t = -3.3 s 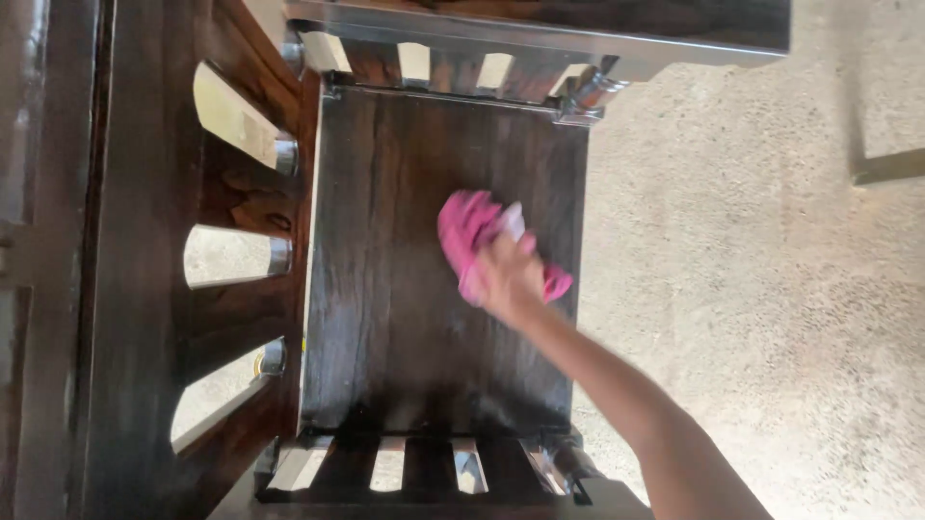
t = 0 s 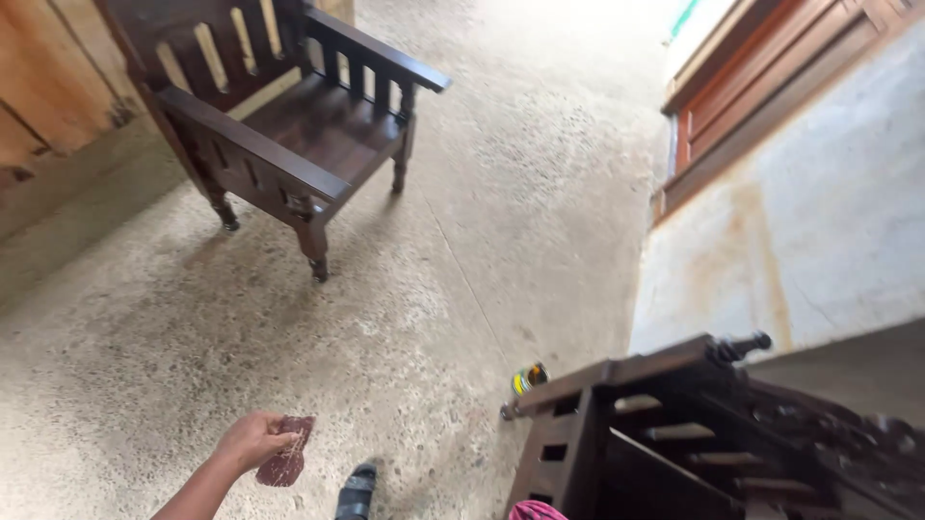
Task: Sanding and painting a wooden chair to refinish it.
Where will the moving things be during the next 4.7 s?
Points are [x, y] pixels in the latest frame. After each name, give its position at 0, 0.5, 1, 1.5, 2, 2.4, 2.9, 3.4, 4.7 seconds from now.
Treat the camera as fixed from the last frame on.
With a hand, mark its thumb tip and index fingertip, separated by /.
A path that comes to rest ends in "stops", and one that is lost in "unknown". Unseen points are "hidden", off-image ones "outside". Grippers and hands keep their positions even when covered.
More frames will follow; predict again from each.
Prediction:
pink patterned cloth: hidden hidden [515, 370] [460, 242] [338, 186] [318, 176] stops
piece of sandpaper: [286, 451] [288, 412] [290, 379] [296, 274] [318, 37] outside outside [445, 18] [431, 59]

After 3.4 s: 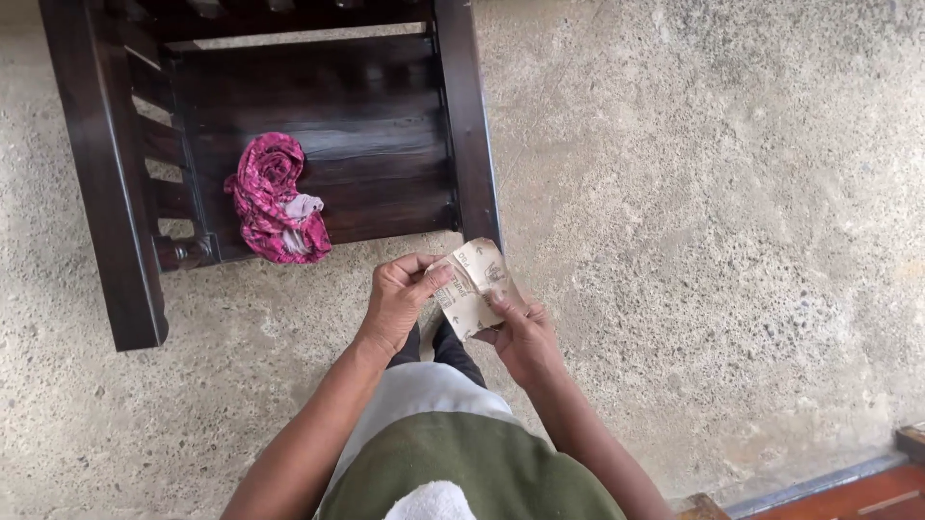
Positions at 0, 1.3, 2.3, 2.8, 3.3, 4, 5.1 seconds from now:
piece of sandpaper: [474, 287] [488, 240] [488, 233] [488, 230] [484, 225] [484, 234] [490, 216]
left hand: [449, 273]/[453, 266] [477, 100]/[442, 117] [479, 98]/[459, 131] stops
right hand: [499, 298]/[487, 293] [491, 213]/[505, 217] [493, 208]/[506, 216] [493, 209]/[504, 217] [490, 205]/[502, 213] [487, 213]/[499, 219] [486, 199]/[491, 197]

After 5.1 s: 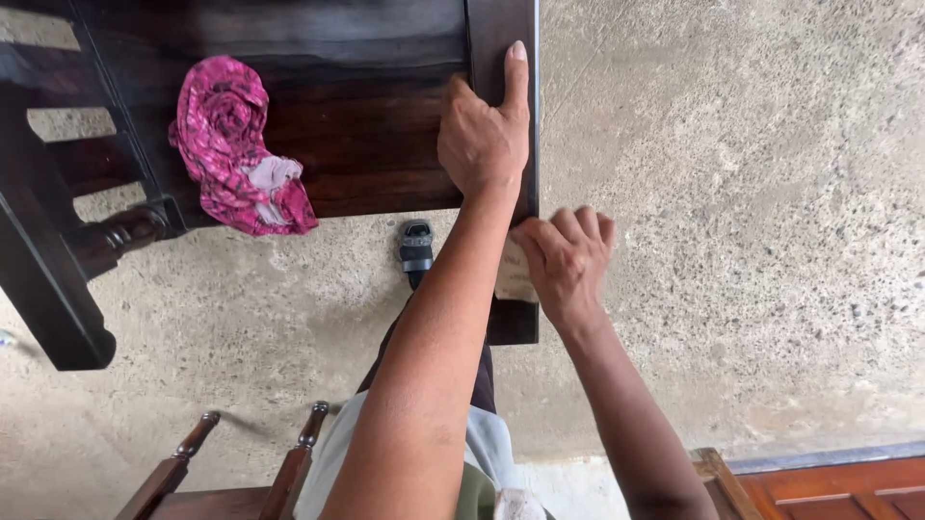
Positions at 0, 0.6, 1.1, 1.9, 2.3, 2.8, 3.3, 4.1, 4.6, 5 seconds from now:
piece of sandpaper: [517, 267] [521, 281] [509, 284] [506, 274] [503, 288] [509, 289] [503, 301] [485, 284] [487, 270] [489, 275]
left hand: [521, 59]/[481, 101] [520, 62]/[478, 100] [521, 57]/[479, 94] [528, 58]/[488, 96] [526, 56]/[485, 87] [586, 49]/outside [578, 72]/[553, 58] [500, 113]/[517, 51] [505, 113]/[519, 42] [504, 116]/[517, 43]
right hand: [516, 237]/[524, 235] [519, 245]/[530, 244] [516, 247]/[528, 249] [525, 243]/[532, 251] [523, 258]/[535, 266] [530, 264]/[541, 274] [527, 267]/[532, 278] [518, 261]/[519, 276] [523, 249]/[525, 265] [522, 247]/[523, 262]

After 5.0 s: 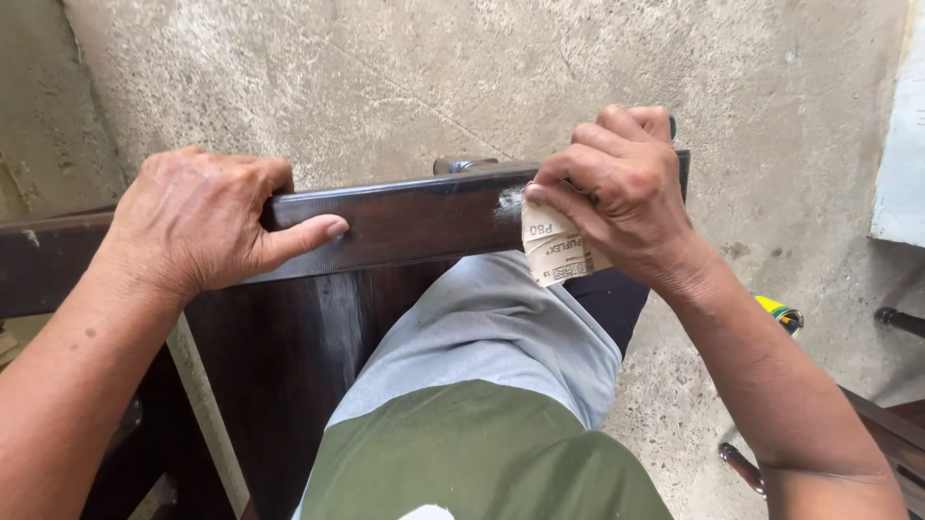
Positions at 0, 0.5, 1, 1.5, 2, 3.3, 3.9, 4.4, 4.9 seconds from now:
piece of sandpaper: [556, 241] [504, 249] [433, 250] [463, 283] [475, 270] [505, 259] [512, 258] [493, 274] [510, 260]
left hand: [341, 223]/[258, 208] [339, 219]/[282, 187] [428, 207]/[439, 168] [502, 244]/[500, 218] [520, 222]/[497, 199] [532, 209]/[515, 192] [533, 207]/[518, 192] [525, 220]/[510, 201] [533, 211]/[516, 193]
right hand: [518, 191]/[540, 189] [486, 195]/[507, 196] [645, 154]/[663, 132] [673, 119]/[680, 133] [678, 120]/[673, 142] stops

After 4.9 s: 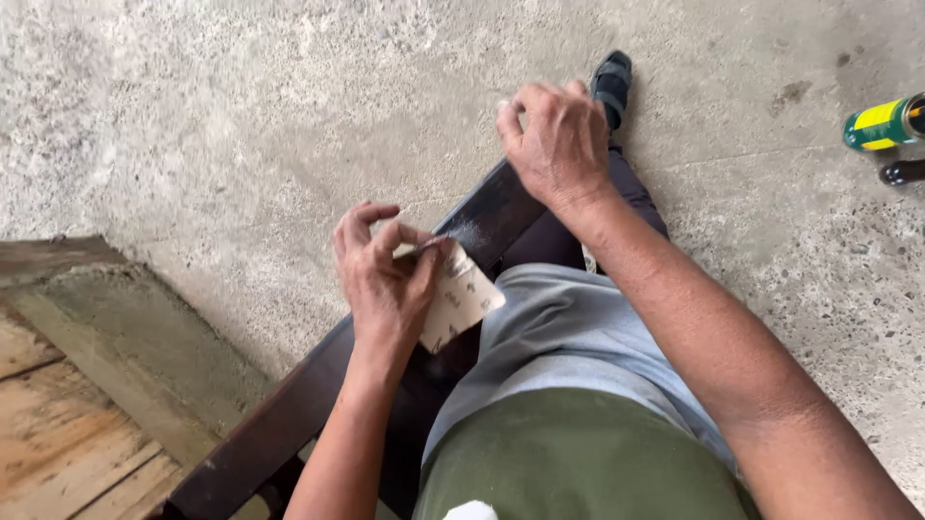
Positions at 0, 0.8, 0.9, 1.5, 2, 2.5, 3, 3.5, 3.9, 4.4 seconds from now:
piece of sandpaper: [455, 293] [452, 314] [453, 316] [461, 307] [415, 310] [448, 305] [447, 314] [457, 299] [448, 311] [441, 320]
left hand: [444, 251]/[423, 249] [436, 256]/[418, 255] [437, 258]/[419, 259] [441, 255]/[425, 256] [391, 274]/[377, 261] [434, 265]/[425, 259] [437, 266]/[426, 260] [443, 255]/[430, 250] [440, 263]/[429, 262] [437, 272]/[422, 268]

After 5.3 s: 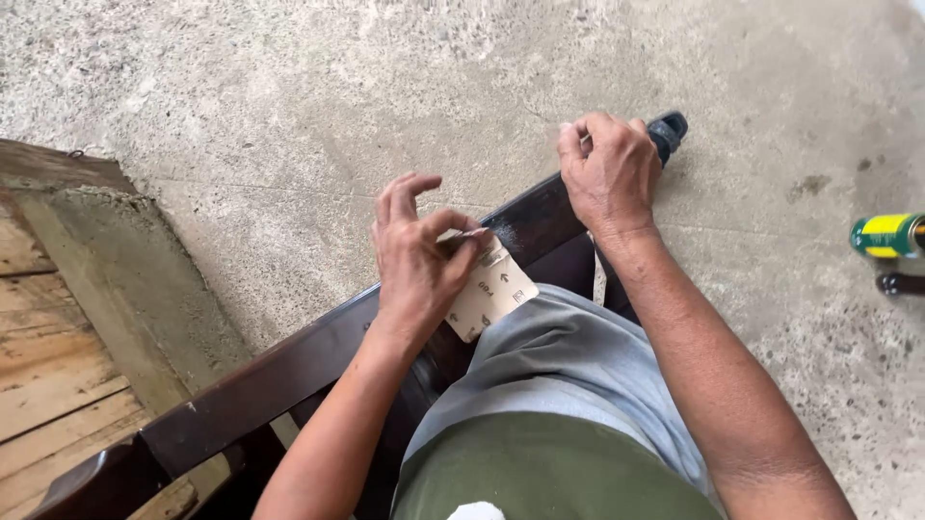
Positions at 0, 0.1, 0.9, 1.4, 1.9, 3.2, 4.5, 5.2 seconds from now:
piece of sandpaper: [487, 286] [474, 298] [478, 298] [493, 281] [484, 336] [518, 253] stops
left hand: [481, 242]/[465, 240] [474, 247]/[460, 245] [477, 249]/[462, 245] [482, 242]/[467, 237] [430, 337]/[415, 341] [311, 281]/[304, 294] stops
right hand: [561, 128]/[576, 144] [560, 129]/[576, 142] [561, 130]/[577, 144] [562, 128]/[577, 142] [510, 323]/[500, 311] [478, 234]/[488, 222] [476, 242]/[475, 230] [478, 240]/[480, 226]

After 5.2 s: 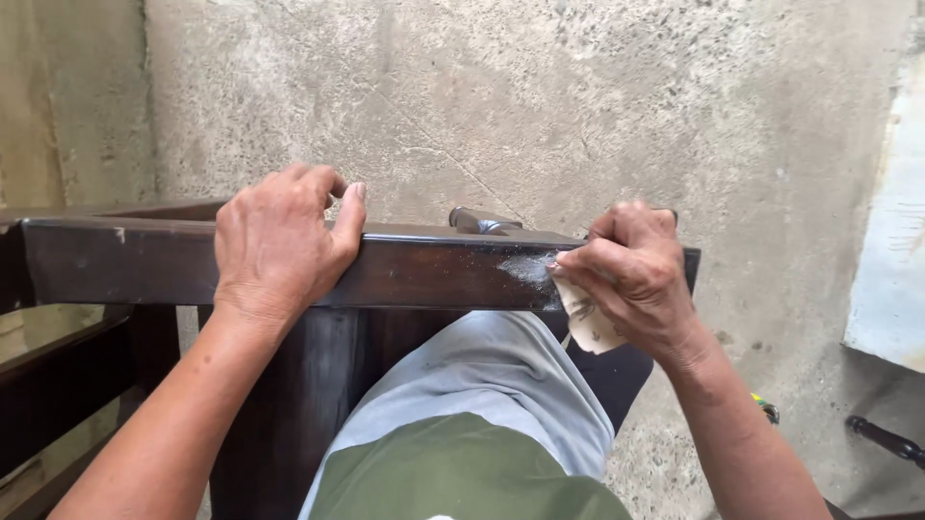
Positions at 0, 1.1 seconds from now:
piece of sandpaper: [590, 311] [622, 314]
right hand: [559, 271]/[574, 262] [595, 274]/[607, 267]

